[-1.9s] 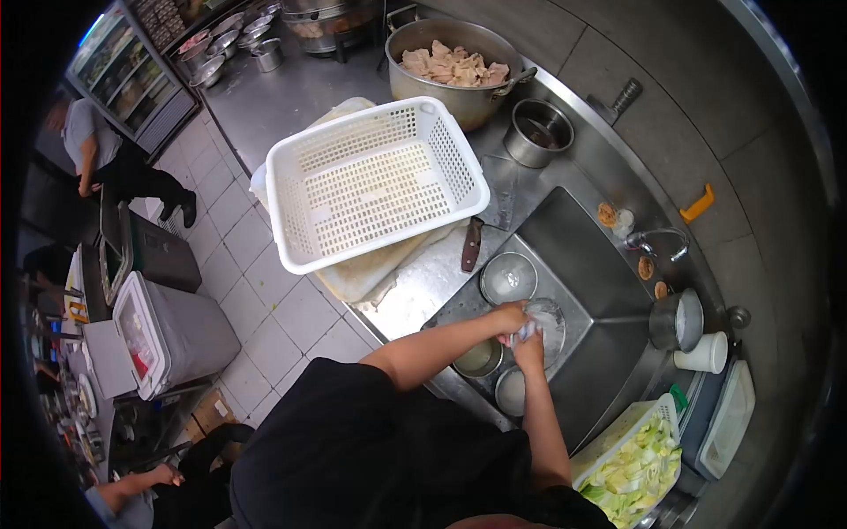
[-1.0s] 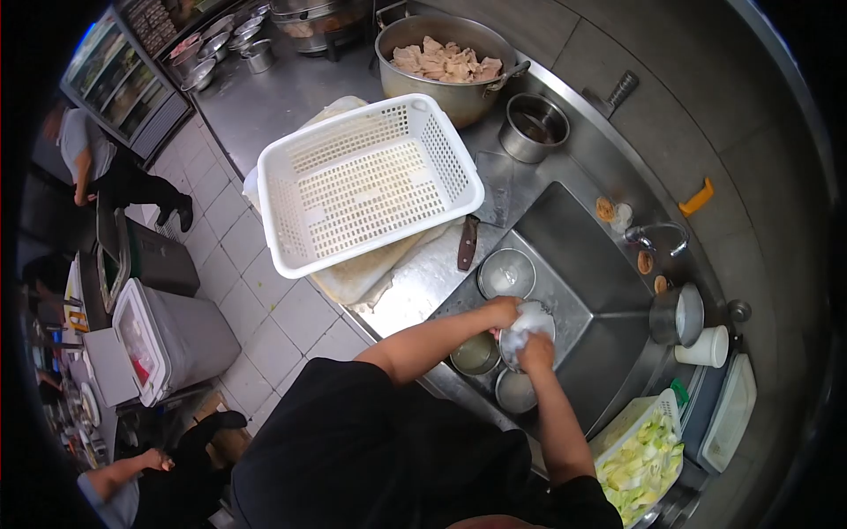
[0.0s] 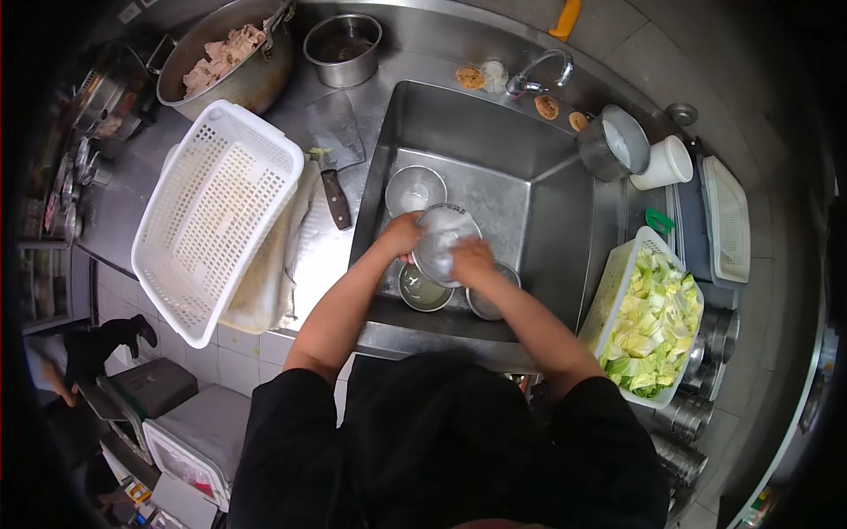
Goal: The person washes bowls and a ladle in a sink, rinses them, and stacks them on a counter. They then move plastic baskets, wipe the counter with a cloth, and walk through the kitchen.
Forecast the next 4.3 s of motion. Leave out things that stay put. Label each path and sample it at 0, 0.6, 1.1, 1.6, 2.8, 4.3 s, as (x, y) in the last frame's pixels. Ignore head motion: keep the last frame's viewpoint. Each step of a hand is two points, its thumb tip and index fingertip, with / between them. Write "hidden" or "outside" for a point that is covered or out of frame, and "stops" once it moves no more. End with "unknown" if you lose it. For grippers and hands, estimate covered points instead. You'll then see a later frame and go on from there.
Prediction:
steel bowl: (446, 243) (443, 250) (451, 213) (467, 227) (452, 224) (416, 195)
blue scouring sponge: (459, 246) (473, 225) (489, 228) (507, 206) (434, 241) hidden
left hand: (428, 222)/(428, 215) (421, 233)/(423, 220) (420, 217)/(417, 205) (451, 243)/(451, 249) (430, 212)/(426, 208) (481, 305)/(480, 304)
right hand: (451, 258)/(448, 243) (471, 232)/(478, 214) (481, 223)/(496, 218) (506, 193)/(491, 197) (440, 245)/(438, 228) (608, 149)/(613, 144)

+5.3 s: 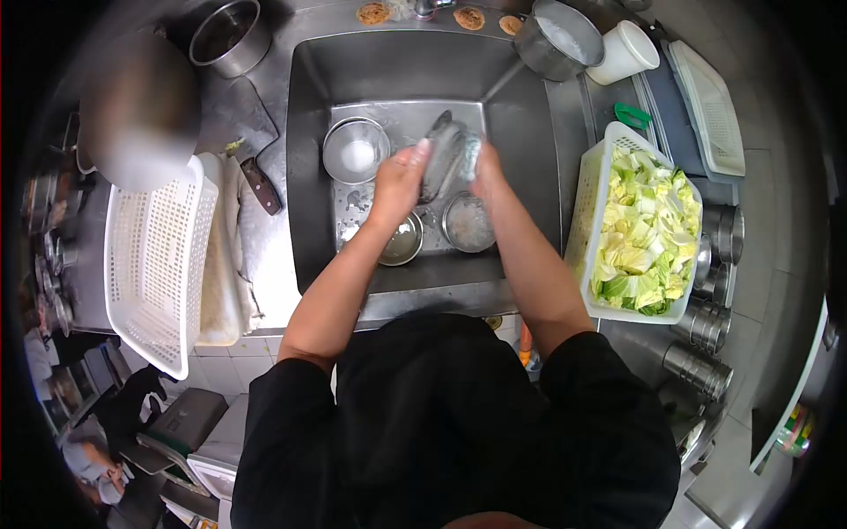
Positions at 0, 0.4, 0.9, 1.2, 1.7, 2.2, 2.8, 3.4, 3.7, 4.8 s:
steel bowl: (442, 159) (446, 183) (412, 189) (423, 192) (433, 183) (412, 181) (411, 182) (384, 161) (355, 156) (351, 149)
steel bowl: (468, 222) (468, 222) (468, 222) (468, 222) (468, 222) (468, 222) (468, 222) (468, 222) (468, 222) (448, 119)
blue scouring sponge: (464, 156) (470, 167) (418, 180) (424, 199) (413, 180) (420, 194) (392, 199) (428, 173) (440, 148) hidden
chrome gooseneck faucet: (427, 7) (427, 7) (427, 7) (427, 7) (427, 7) (427, 7) (427, 7) (427, 7) (427, 7) outside
left hand: (428, 140)/(431, 169) (446, 170)/(428, 185) (404, 157)/(408, 179) (399, 194)/(399, 191) (398, 186)/(397, 168) (386, 180)/(387, 162) (387, 176)/(387, 162) (365, 166)/(362, 156) (356, 166)/(355, 166) (460, 178)/(450, 179)
right hand: (463, 129)/(447, 136) (469, 144)/(455, 148) (409, 195)/(419, 173) (428, 213)/(424, 194) (414, 190)/(414, 171) (422, 201)/(415, 185) (406, 199)/(406, 187) (421, 173)/(434, 171) (432, 149)/(444, 144) outside

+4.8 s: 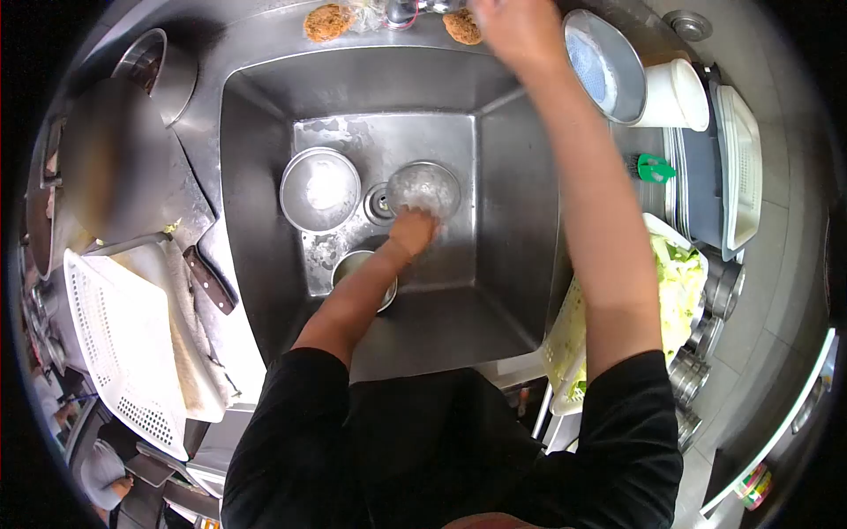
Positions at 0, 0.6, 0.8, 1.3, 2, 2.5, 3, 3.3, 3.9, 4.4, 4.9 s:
steel bowl: (423, 192) (403, 156) (399, 155) (415, 160) (374, 209) (405, 167) (426, 191) (412, 212) (424, 165) (452, 163) (407, 159)
blue scouring sponge: hidden hidden (584, 46) (560, 49) (412, 117) (437, 135) (458, 152) (505, 127) (528, 266) (552, 167) (405, 162)
chrome gooseneck faucet: (417, 9) outside stops
left hand: (440, 227)/(429, 224) (420, 134)/(410, 139) (418, 119)/(408, 124) (409, 95)/(409, 103) (331, 110)/(358, 110) (355, 89)/(375, 95) (436, 76)/(404, 94) (402, 109)/(364, 132) (411, 109)/(384, 122) (422, 148)/(407, 137) (389, 136)/(390, 113)
right hand: outside (574, 35)/(585, 28) (566, 58)/(580, 50) (526, 48)/(570, 31) (407, 125)/(415, 100) (449, 120)/(452, 111) (431, 114)/(423, 107) (509, 101)/(491, 98) (532, 251)/(519, 231) (541, 179)/(545, 142) (399, 181)/(403, 152)

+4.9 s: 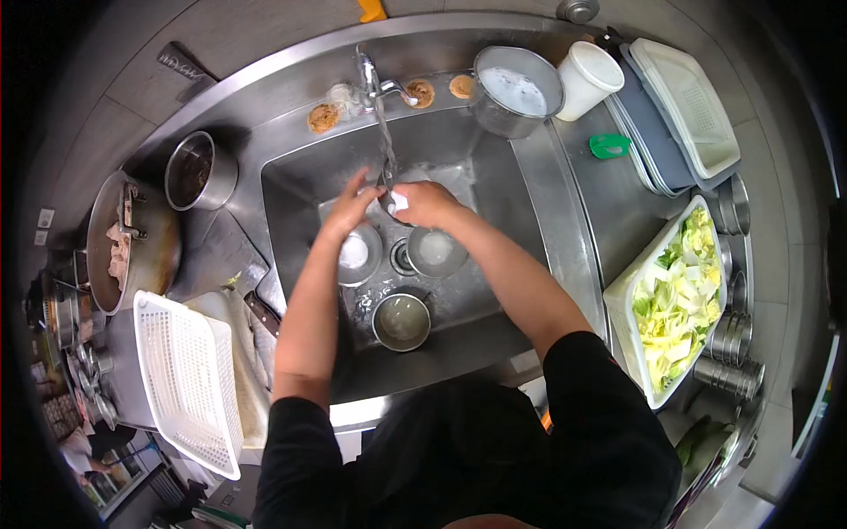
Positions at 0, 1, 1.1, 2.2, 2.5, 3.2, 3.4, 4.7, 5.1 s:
steel bowl: (389, 189) (429, 213) (421, 211) (416, 206) (409, 218) (349, 247) (342, 247) stops
steel bowl: (437, 250) (437, 250) (437, 250) (437, 250) (437, 250) (437, 250) (437, 250) (397, 203) (380, 213)
blue scouring sponge: (398, 201) (407, 203) (403, 198) (400, 192) (408, 204) (517, 65) (518, 76) (391, 174) (363, 173)
left hand: (382, 184)/(380, 170) (394, 228)/(387, 203) (392, 225)/(386, 198) (386, 227)/(378, 193) (376, 233)/(369, 199) (336, 236)/(318, 221) (383, 173)/(385, 172) (381, 159)/(390, 166) (349, 149)/(367, 163)
right hand: (397, 214)/(396, 195) (404, 201)/(410, 188) (402, 199)/(407, 186) (400, 197)/(405, 182) (407, 222)/(400, 213) (516, 70)/(520, 53) (521, 74)/(523, 62) (399, 174)/(396, 155) (368, 168)/(369, 145)

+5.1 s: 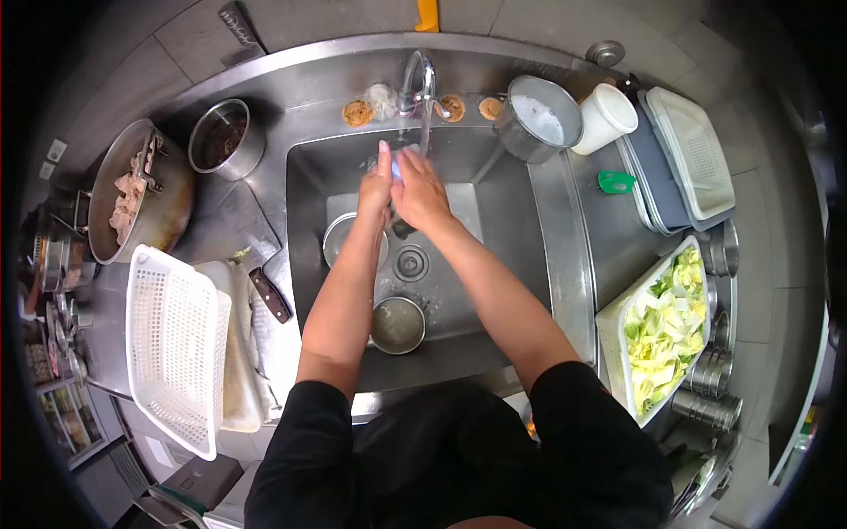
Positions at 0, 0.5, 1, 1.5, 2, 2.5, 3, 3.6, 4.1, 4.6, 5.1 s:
steel bowl: (401, 212) (384, 219) (399, 221) (424, 229) (425, 308) (427, 298) (442, 295) (355, 258) (352, 233) stops
blue scouring sponge: (396, 169) (410, 206) (405, 200) (425, 255) (460, 280) (419, 307) (417, 268) (547, 110) (537, 117) stops
left hand: (386, 145)/(396, 163) (390, 179)/(387, 186) (390, 177)/(397, 188) (433, 224)/(425, 237) (395, 245)/(401, 253) (400, 289)/(398, 279) (407, 291)/(406, 274) (390, 243)/(392, 246) (461, 142)/(458, 111) (421, 134)/(438, 141) (421, 123)/(437, 127)
right hand: (402, 166)/(406, 145) (429, 102)/(440, 105) (397, 173)/(402, 156) (438, 231)/(416, 230) (438, 261)/(444, 246) (430, 319)/(423, 307) (427, 291)/(424, 278) (551, 125)/(558, 109) (481, 191)/(483, 181) (396, 110)/(402, 122) (429, 214)/(426, 202)

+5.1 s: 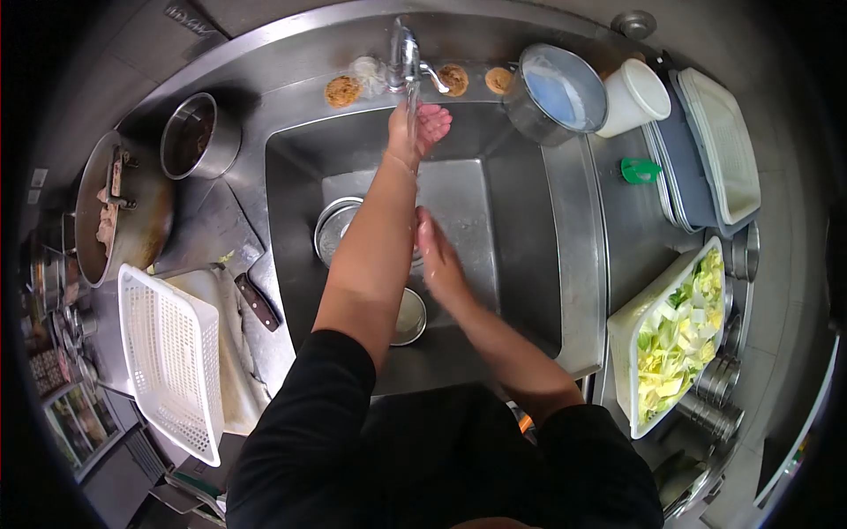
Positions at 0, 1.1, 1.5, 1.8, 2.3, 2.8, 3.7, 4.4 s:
steel bowl: (340, 231) (340, 231) (340, 231) (350, 235) (411, 198) (390, 206) (366, 222) (408, 218)
left hand: (415, 100)/(434, 104) (412, 174)/(465, 175) (364, 174)/(340, 165) (347, 224)/(323, 206) (386, 204)/(377, 204) (371, 203)/(370, 218) (345, 212)/(359, 202) (382, 201)/(387, 194)
right hand: (420, 218)/(420, 199) (341, 98)/(354, 118) (403, 158)/(396, 152) (434, 227)/(428, 223) (454, 238)/(454, 234) (405, 183)/(404, 174) (381, 138)/(387, 150) (409, 180)/(411, 182)

